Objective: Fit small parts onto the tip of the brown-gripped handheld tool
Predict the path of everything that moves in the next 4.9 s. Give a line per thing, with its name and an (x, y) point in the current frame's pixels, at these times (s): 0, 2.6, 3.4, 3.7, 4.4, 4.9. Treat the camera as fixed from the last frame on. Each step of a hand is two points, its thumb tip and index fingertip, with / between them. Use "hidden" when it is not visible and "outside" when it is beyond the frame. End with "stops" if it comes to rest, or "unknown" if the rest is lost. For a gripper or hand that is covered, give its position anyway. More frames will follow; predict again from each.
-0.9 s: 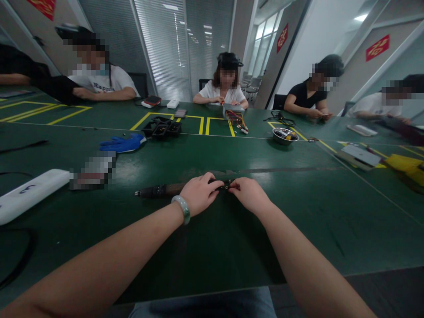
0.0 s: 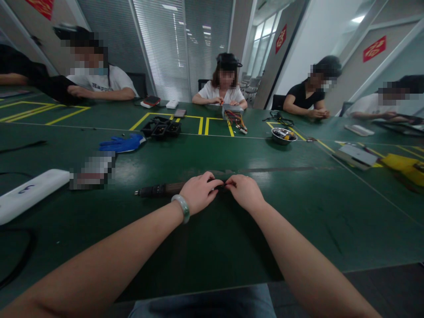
brown-gripped electric screwdriver with black cord: (179, 188) (308, 186) (187, 186) (185, 185) (180, 187) (180, 187)
left hand: (218, 190)/(222, 183) (220, 221)/(224, 220) (208, 191)/(215, 166) (213, 189)/(215, 170) (208, 194)/(215, 182) (215, 198)/(222, 185)
right hand: (228, 185)/(226, 183) (319, 185)/(319, 186) (209, 176)/(206, 174) (227, 180)/(231, 170) (242, 196)/(240, 190) (236, 205)/(237, 203)

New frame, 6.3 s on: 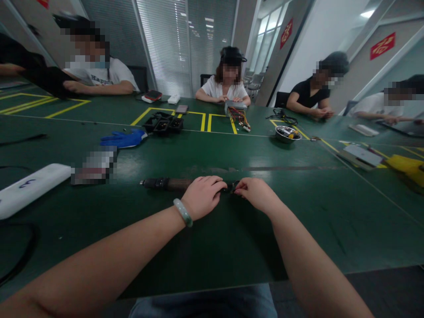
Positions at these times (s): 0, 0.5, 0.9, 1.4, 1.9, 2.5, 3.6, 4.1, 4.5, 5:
brown-gripped electric screwdriver with black cord: (184, 185) (183, 185) (183, 184) (182, 184) (182, 184) (182, 185) (289, 182) (307, 185) (307, 185) (231, 173)
left hand: (219, 193)/(227, 188) (220, 193)/(227, 188) (220, 193)/(227, 187) (219, 191)/(226, 188) (219, 192)/(226, 186) (223, 221)/(226, 224) (221, 220)/(223, 223) (221, 220)/(224, 222) (221, 220)/(225, 222) (222, 203)/(229, 201)
right hand: (237, 191)/(236, 191) (234, 190)/(234, 190) (234, 189)/(235, 188) (231, 187)/(231, 188) (230, 184)/(228, 183) (228, 185)/(229, 184) (328, 201)/(327, 200) (353, 213)/(352, 207) (318, 185)/(318, 185) (238, 173)/(239, 170)

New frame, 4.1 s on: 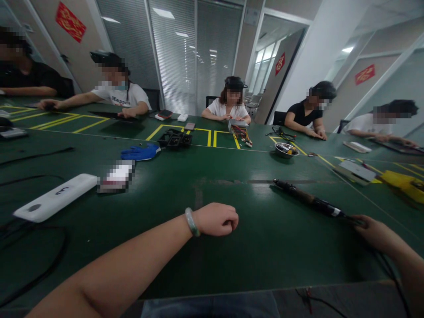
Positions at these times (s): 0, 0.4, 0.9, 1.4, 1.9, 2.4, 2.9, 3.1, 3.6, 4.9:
brown-gripped electric screwdriver with black cord: (307, 198) (306, 197) (237, 185) (201, 191) (198, 191) (188, 193) stops
left hand: (230, 227)/(233, 230) (231, 227)/(234, 230) (231, 211)/(237, 210) (224, 198)/(228, 179) (224, 197)/(229, 186) (223, 197)/(225, 189) (224, 198)/(226, 194) stops
right hand: (352, 226)/(351, 219) (316, 198)/(316, 198) (244, 184)/(244, 182) (226, 195)/(227, 184) (248, 201)/(250, 202) (239, 195)/(236, 192) (237, 199)/(235, 199) (235, 198)/(233, 198) (232, 195)/(231, 195) (231, 196)/(227, 188)

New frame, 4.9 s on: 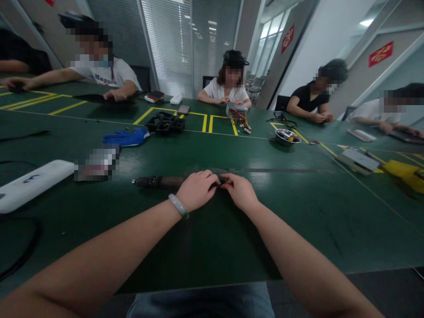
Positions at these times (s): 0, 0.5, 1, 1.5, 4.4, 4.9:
brown-gripped electric screwdriver with black cord: (177, 182) (177, 182) (177, 182) (177, 182) (305, 188) (303, 187)
left hand: (216, 187)/(218, 184) (215, 187)/(219, 183) (216, 187)/(218, 185) (216, 187)/(219, 178) (223, 222)/(225, 225) (223, 222)/(224, 224)
right hand: (224, 185)/(221, 177) (224, 187)/(220, 178) (224, 186)/(220, 176) (223, 185)/(221, 181) (343, 207)/(344, 201) (313, 196)/(319, 186)

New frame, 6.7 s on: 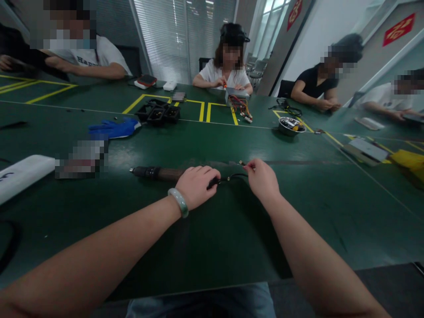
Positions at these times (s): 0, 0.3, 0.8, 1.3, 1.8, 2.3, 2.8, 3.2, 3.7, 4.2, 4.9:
brown-gripped electric screwdriver with black cord: (176, 175) (176, 175) (177, 176) (176, 175) (176, 175) (176, 174) (176, 175) (176, 175) (176, 175) (177, 176) (288, 175)
left hand: (217, 185)/(219, 178) (219, 185)/(219, 179) (217, 183)/(221, 181) (218, 184)/(220, 181) (218, 184)/(220, 181) (218, 184)/(220, 181) (218, 184)/(221, 181) (219, 184)/(220, 181) (218, 184)/(220, 180) (225, 218)/(230, 220) (223, 217)/(229, 216)
right hand: (245, 167)/(246, 169) (237, 172)/(237, 173) (231, 185)/(230, 184) (227, 186)/(227, 184) (227, 184)/(227, 184) (228, 185)/(229, 184) (227, 184)/(228, 184) (227, 182)/(228, 182) (225, 181)/(222, 178) (229, 179)/(227, 177) (326, 192)/(326, 188)

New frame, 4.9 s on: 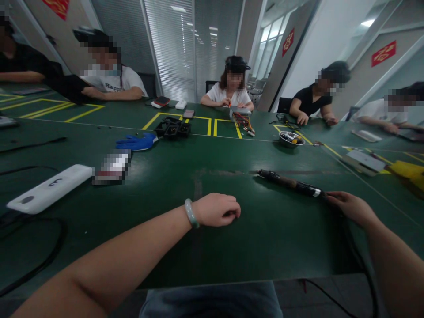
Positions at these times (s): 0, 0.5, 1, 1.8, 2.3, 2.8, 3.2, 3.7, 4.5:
brown-gripped electric screwdriver with black cord: (290, 184) (303, 186) (299, 183) (228, 173) (208, 179) (205, 179) (204, 179) (194, 183) (191, 184)
left hand: (233, 218)/(238, 218) (233, 218)/(238, 217) (234, 218)/(239, 217) (235, 218)/(239, 216) (234, 218)/(239, 217) (226, 186)/(230, 170) (230, 187)/(227, 174) (221, 188)/(214, 180) (225, 190)/(231, 184)
right hand: (326, 199)/(326, 196) (348, 210)/(350, 204) (309, 181)/(309, 183) (236, 169)/(236, 169) (220, 176)/(219, 172) (250, 185)/(255, 186) (255, 193)/(254, 190) (257, 174)/(255, 173) (241, 188)/(238, 189)

